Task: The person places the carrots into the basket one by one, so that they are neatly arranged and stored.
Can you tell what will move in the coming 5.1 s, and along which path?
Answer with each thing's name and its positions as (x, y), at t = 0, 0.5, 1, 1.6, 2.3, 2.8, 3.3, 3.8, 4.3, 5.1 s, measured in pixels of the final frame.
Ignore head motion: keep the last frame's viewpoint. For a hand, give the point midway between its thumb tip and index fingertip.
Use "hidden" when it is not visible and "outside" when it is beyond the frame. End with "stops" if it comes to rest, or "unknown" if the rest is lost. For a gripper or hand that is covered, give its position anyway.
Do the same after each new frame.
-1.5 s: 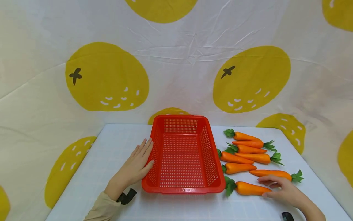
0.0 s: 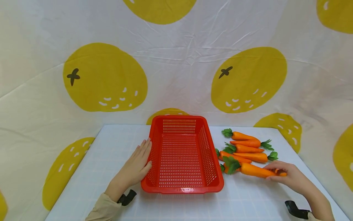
orange toy carrot with green leaves: (254, 171) (246, 155) (226, 137) (199, 123) (178, 127) (175, 132) (177, 136) stops
right hand: (267, 176) (259, 160) (238, 142) (209, 126) (187, 127) (184, 133) (185, 137) (185, 137) unknown

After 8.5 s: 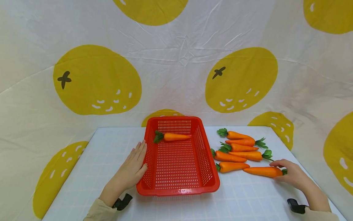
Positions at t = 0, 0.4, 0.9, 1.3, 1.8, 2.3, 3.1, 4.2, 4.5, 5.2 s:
orange toy carrot with green leaves: (267, 172) (267, 172) (272, 161) (267, 144) (242, 124) (209, 118) (177, 131) (175, 143) stops
right hand: (273, 174) (275, 175) (281, 165) (275, 147) (251, 127) (217, 119) (183, 132) (182, 144) (182, 143) unknown

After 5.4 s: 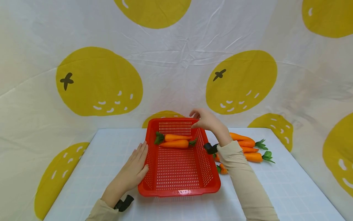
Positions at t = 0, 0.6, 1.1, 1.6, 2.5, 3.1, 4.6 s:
orange toy carrot with green leaves: (224, 169) (224, 169) (224, 169) (224, 169) (231, 169) (231, 169) (237, 149)
right hand: (190, 123) (222, 124) (235, 149) (245, 164) (244, 170) (243, 170) (250, 150)

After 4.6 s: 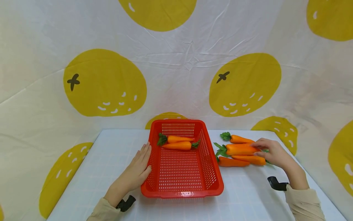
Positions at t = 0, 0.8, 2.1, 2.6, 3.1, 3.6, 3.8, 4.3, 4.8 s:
orange toy carrot with green leaves: (239, 150) (218, 129) (177, 135) (173, 146) (174, 150) stops
right hand: (253, 152) (234, 132) (190, 135) (187, 145) (188, 149) (186, 149) (186, 149) (186, 147) (191, 134)

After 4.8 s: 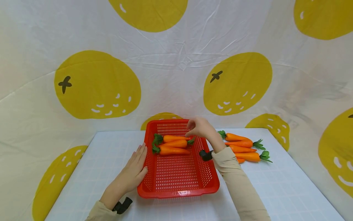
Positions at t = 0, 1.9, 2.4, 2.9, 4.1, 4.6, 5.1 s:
orange toy carrot with green leaves: (247, 157) (247, 157) (248, 157) (250, 154) (236, 129) (222, 121) (201, 121)
right hand: (186, 134) (233, 147) (241, 153) (256, 155) (244, 130) (229, 122) (208, 123)

